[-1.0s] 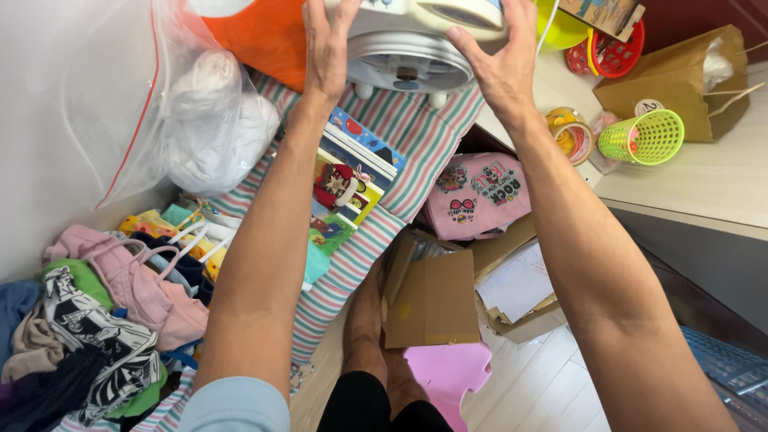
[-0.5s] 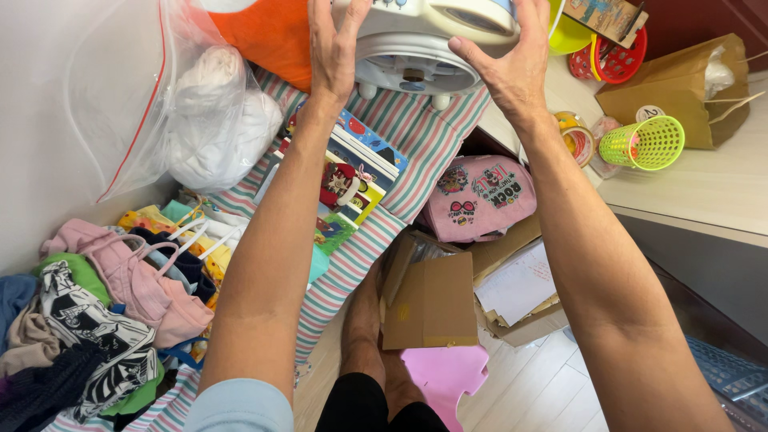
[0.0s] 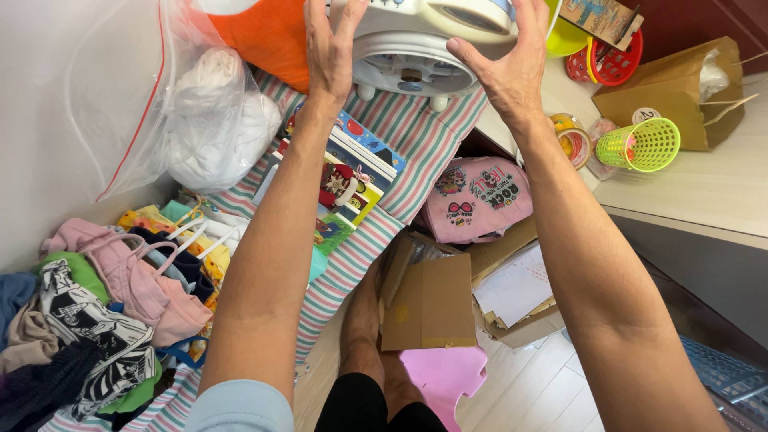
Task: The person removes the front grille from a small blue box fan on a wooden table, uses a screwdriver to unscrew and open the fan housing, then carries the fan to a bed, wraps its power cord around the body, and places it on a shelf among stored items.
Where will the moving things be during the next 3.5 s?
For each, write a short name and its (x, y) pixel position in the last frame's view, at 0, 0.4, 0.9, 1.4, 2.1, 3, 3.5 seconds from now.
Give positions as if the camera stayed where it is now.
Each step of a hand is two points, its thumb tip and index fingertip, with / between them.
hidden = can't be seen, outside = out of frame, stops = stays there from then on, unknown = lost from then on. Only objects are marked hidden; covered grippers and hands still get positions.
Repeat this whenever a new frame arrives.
small white and blue box fan: (413, 44) (415, 41) (403, 40) (376, 46) (381, 52) stops
left hand: outside outside outside (296, 9)/outside (294, 38)/(275, 13) (365, 376)/(383, 304) (404, 370)/(429, 341)
right hand: (450, 44)/outside (455, 45)/outside (455, 8)/outside (412, 37)/outside (423, 62)/outside (504, 394)/(550, 320) outside/(593, 379)

